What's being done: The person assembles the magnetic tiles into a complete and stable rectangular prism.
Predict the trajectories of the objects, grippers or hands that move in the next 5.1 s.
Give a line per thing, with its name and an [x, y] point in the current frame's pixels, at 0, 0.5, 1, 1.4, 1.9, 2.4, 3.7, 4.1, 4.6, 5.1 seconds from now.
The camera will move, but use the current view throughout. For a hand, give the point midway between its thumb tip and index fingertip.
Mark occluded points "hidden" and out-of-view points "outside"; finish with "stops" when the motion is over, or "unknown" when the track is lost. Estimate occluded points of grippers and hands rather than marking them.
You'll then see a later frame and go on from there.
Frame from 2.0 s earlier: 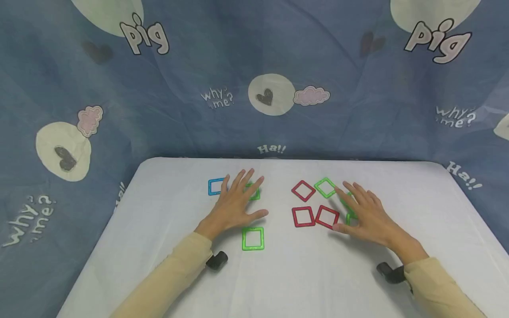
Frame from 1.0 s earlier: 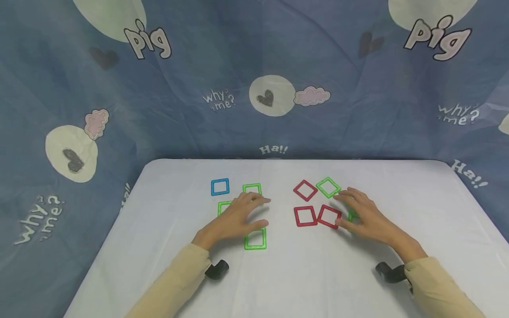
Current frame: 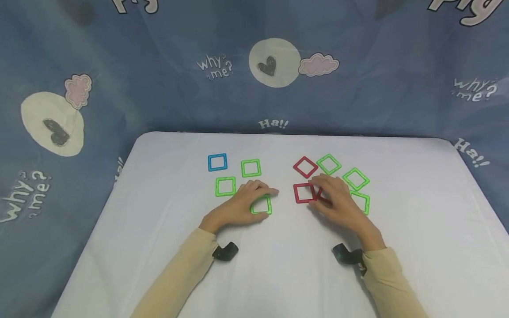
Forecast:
green square magnetic tile: [261, 203] [267, 199] [272, 199] [273, 203] [274, 205] [278, 204] [277, 206] stops
red square magnetic tile: [305, 193] [305, 193] [305, 193] [305, 194] [306, 198] [304, 210] stops
left hand: [265, 203] [269, 199] [274, 200] [274, 205] [275, 207] [278, 205] stops
right hand: [303, 193] [302, 193] [297, 194] [296, 195] [297, 201] [295, 211] stops

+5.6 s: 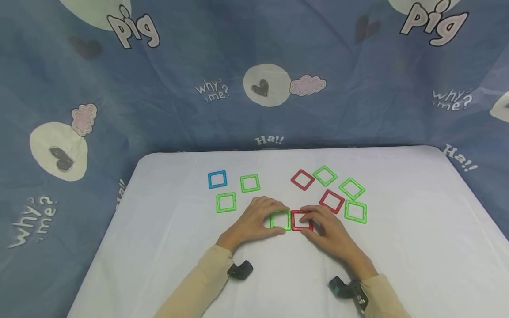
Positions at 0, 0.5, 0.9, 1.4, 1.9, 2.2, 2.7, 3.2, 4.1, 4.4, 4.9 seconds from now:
green square magnetic tile: [250, 183] [250, 183] [250, 183] [250, 183] [250, 183] [252, 182] [252, 182] [257, 184] [262, 195] [264, 200] [266, 206]
left hand: [280, 220] [280, 218] [275, 207] [265, 194] [255, 184] [253, 182] [252, 182] [257, 186] [259, 192] [262, 199] [263, 203]

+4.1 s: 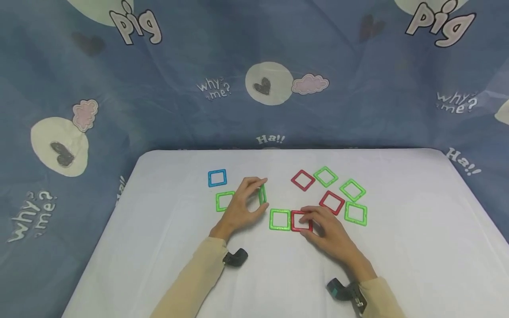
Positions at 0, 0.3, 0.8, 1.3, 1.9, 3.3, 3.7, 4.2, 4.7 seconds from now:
green square magnetic tile: [262, 194] [264, 200] [265, 206] [266, 209] [268, 213] stops
left hand: [260, 192] [262, 199] [263, 203] [263, 207] [264, 213] [265, 215] [265, 215] [265, 215] [261, 218]

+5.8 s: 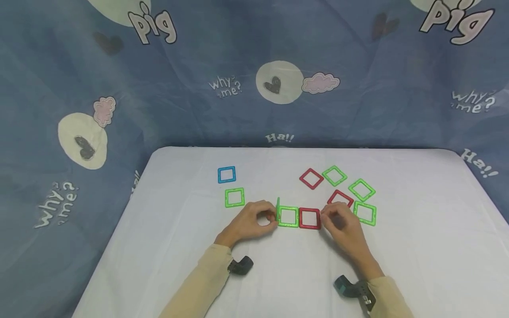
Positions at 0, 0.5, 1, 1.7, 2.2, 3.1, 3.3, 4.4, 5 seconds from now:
green square magnetic tile: [364, 213] [364, 213] [364, 213] [364, 213] [364, 211] [370, 204] [369, 203] [348, 200] [334, 200]
right hand: [316, 217] [330, 207] [357, 205] [355, 217] [357, 214] [372, 205] [373, 203] [349, 199] [335, 200]

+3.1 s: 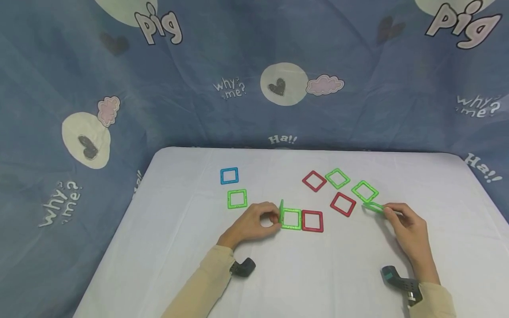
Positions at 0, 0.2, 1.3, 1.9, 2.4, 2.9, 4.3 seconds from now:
green square magnetic tile: [374, 208] [373, 206] [352, 203] [338, 203] [329, 203] [323, 203] [310, 202]
right hand: [376, 208] [377, 206] [353, 202] [339, 202] [329, 202] [324, 203] [309, 200]

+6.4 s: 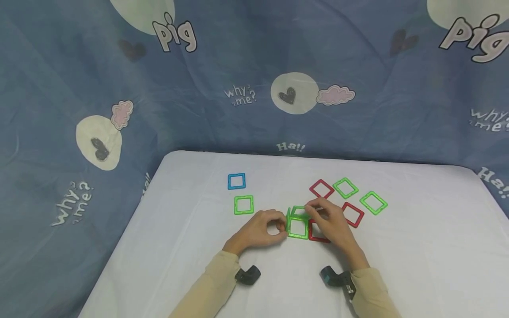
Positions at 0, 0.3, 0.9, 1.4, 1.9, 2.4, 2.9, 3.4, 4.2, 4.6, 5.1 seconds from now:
right hand: [298, 208] [297, 208] [295, 210] [296, 210] [296, 210] [296, 210] [295, 211] [299, 208] [330, 197] [340, 196] [349, 195]

